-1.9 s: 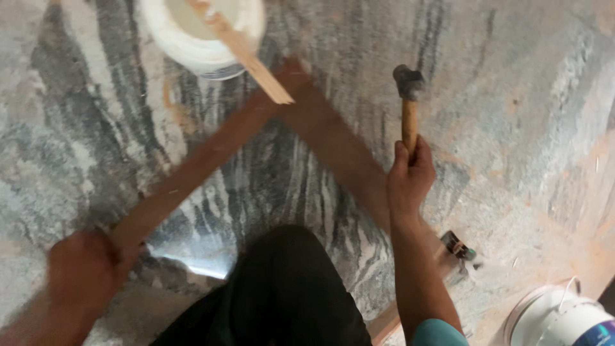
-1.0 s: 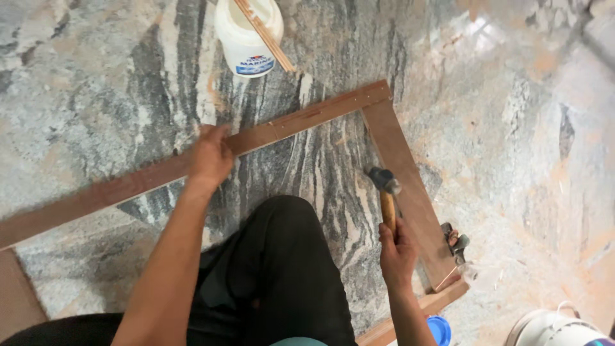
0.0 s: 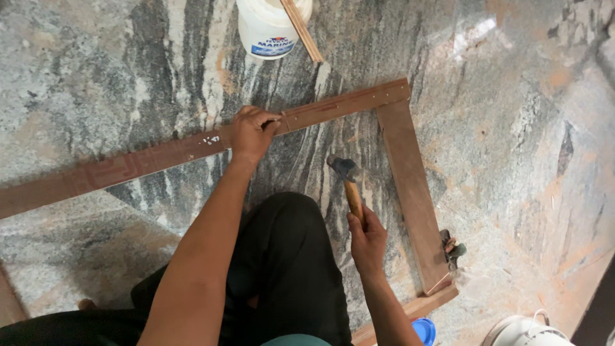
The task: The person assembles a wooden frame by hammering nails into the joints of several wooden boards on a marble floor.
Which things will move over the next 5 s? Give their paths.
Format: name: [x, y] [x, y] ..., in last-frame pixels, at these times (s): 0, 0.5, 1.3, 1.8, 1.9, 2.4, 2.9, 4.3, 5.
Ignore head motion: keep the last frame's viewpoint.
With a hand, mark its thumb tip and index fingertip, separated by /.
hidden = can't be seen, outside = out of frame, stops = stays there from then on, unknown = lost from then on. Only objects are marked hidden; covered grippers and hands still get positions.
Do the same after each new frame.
ball-peen hammer with wooden handle: [353, 192] [343, 173] [302, 139] [320, 146] [338, 152] [349, 178] [339, 178] [309, 143] [326, 131]
left hand: [278, 125]/[277, 118] [275, 125]/[274, 113] [276, 127]/[275, 103] [277, 130]/[273, 101] [278, 139]/[269, 107] [269, 140]/[261, 119] [267, 142]/[260, 119] [271, 141]/[266, 116] [270, 142]/[265, 121]
right hand: [351, 216]/[356, 203] [343, 209]/[351, 183] [321, 178]/[317, 153] [332, 185]/[333, 162] [342, 195]/[350, 172] [348, 218]/[358, 197] [342, 218]/[353, 195] [326, 176]/[322, 150] [339, 181]/[341, 157]

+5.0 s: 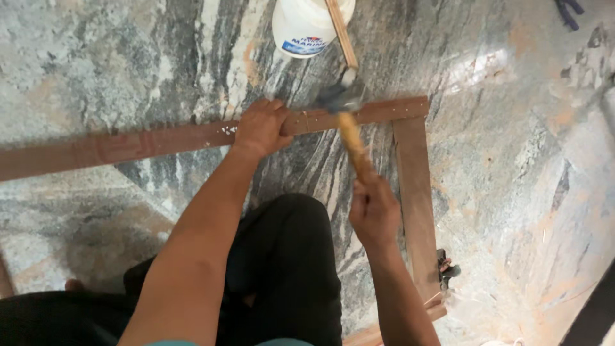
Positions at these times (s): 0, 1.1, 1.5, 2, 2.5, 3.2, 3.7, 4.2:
ball-peen hammer with wooden handle: [352, 136] [373, 159] [387, 156] [394, 169] [345, 152] [305, 210] [317, 213] [322, 192]
left hand: [287, 140]/[285, 118] [286, 138]/[284, 111] [287, 139]/[284, 114] [287, 139]/[285, 115] [285, 139]/[282, 115] outside outside [85, 85]/[122, 82]
right hand: [359, 188]/[365, 164] [359, 187]/[369, 172] [367, 191]/[381, 175] [367, 191]/[381, 181] [347, 179]/[348, 161] [319, 237]/[320, 216] [329, 237]/[333, 217] [324, 230]/[337, 210]

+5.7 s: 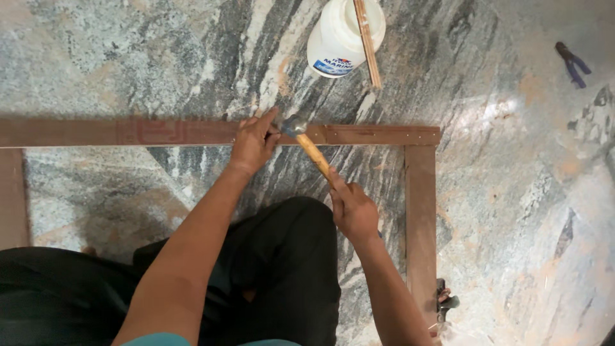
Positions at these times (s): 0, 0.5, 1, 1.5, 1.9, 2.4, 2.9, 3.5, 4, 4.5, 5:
ball-peen hammer with wooden handle: [313, 153] [313, 151] [315, 153] [311, 149] [345, 159] [362, 138] [325, 188] [328, 158] [312, 157] [320, 156] [321, 157]
left hand: [276, 137]/[277, 110] [277, 136]/[277, 108] [273, 148]/[271, 124] [271, 149]/[269, 125] [272, 152]/[269, 126] [272, 152]/[269, 126] [271, 151]/[266, 121] [269, 151]/[267, 122] [271, 154]/[267, 131] [271, 154]/[269, 130] [272, 152]/[267, 136]
right hand: [332, 192]/[332, 170] [332, 185]/[330, 162] [335, 187]/[333, 164] [330, 186]/[330, 162] [346, 186]/[345, 173] [364, 182]/[379, 159] [353, 192]/[348, 180] [356, 171]/[353, 153] [333, 184]/[331, 164] [337, 186]/[336, 165] [344, 190]/[339, 170]

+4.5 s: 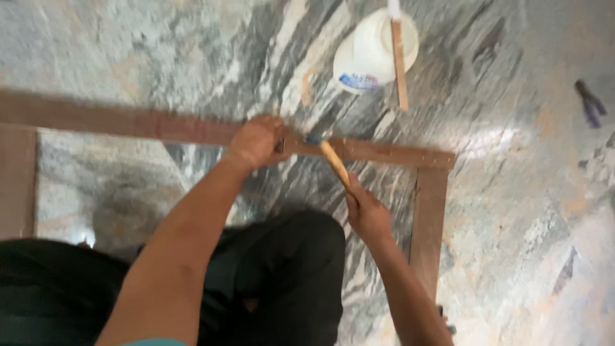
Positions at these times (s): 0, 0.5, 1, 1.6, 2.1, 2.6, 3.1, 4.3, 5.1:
ball-peen hammer with wooden handle: [335, 163] [335, 165] [347, 155] [355, 186] [351, 249] [347, 240] [348, 232] [368, 229] [364, 232]
left hand: [286, 156]/[286, 132] [286, 154]/[283, 138] [289, 156]/[293, 128] [284, 151]/[286, 124] [305, 160]/[307, 137] [328, 158]/[329, 141] [334, 159]/[339, 136] [11, 13]/[8, 5] [34, 25]/[36, 27]
right hand: [349, 195]/[350, 174] [355, 200]/[353, 179] [360, 192]/[362, 177] [357, 222]/[369, 201] [347, 276]/[357, 259] [340, 270]/[349, 255] [333, 251]/[338, 238] [338, 258]/[349, 244] [344, 270]/[356, 255]

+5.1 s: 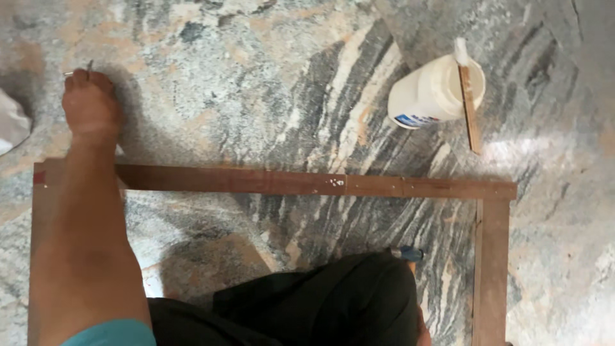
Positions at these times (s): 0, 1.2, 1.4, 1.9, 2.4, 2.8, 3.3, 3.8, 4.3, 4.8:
ball-peen hammer with wooden handle: [412, 268] [403, 277] [402, 276] [408, 277] [468, 257] [455, 251] [377, 212] [366, 208] [364, 202] [401, 204]
left hand: [101, 90]/[102, 92] [320, 199]/[319, 193] [320, 199]/[318, 193] [325, 198]/[325, 194] [326, 180]/[325, 173] [327, 183]/[327, 179] [324, 188]/[326, 167] [324, 191]/[325, 166] [311, 198]/[309, 177] [310, 199]/[306, 174]
right hand: [396, 309]/[405, 292] [401, 303]/[399, 297] [400, 306]/[401, 299] [409, 305]/[405, 298] [455, 292]/[452, 283] [450, 289]/[452, 270] [397, 247]/[398, 225] [389, 239]/[387, 219] [397, 237]/[394, 216] [413, 240]/[420, 220]

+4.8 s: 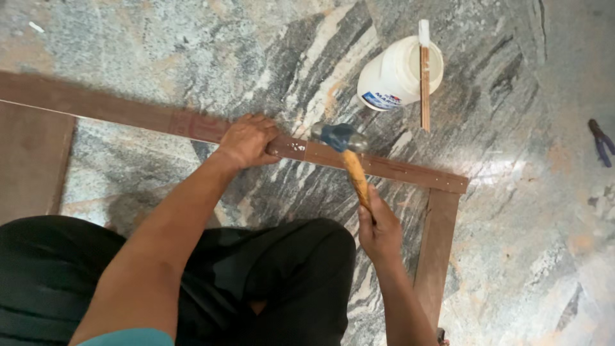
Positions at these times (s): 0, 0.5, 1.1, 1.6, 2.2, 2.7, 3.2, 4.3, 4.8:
ball-peen hammer with wooden handle: [356, 171] [348, 174] [354, 169] [363, 173] [398, 187] [369, 213] [331, 220] [331, 171] [327, 176]
right hand: [362, 208]/[371, 187] [358, 205]/[363, 184] [362, 207]/[370, 187] [363, 209]/[368, 190] [391, 212]/[416, 193] [372, 233]/[379, 218] [350, 221]/[357, 208] [350, 205]/[352, 180] [344, 209]/[344, 186]

